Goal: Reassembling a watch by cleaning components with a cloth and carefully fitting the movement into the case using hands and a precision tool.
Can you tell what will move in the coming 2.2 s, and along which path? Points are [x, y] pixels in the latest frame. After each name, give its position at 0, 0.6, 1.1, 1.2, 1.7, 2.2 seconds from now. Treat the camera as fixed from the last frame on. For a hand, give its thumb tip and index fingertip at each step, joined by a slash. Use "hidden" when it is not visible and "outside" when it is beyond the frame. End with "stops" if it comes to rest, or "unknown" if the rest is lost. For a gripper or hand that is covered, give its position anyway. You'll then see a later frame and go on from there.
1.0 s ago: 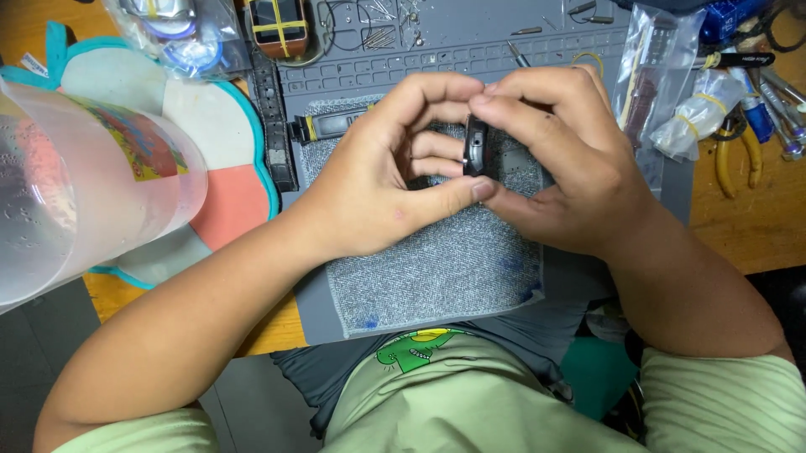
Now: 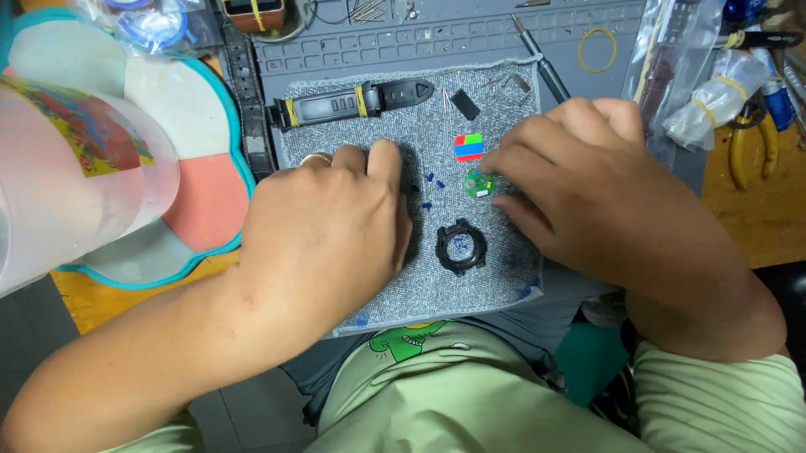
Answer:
white plastic movement frame: hidden [421, 196] [452, 145] [450, 144] [451, 120] [452, 121]
round green circuit board: [480, 184] [485, 182] [496, 151] [497, 149] [491, 165] [485, 171]
left hand: [392, 198]/[369, 189] [395, 204]/[390, 191] [449, 170]/[438, 129] [448, 169]/[436, 135] [452, 144]/[449, 102] [449, 144]/[457, 109]
right hand: [500, 201]/[492, 169] [493, 205]/[483, 163] [500, 176]/[488, 121] [499, 169]/[486, 127] [496, 188]/[475, 143] [598, 58]/[599, 46]

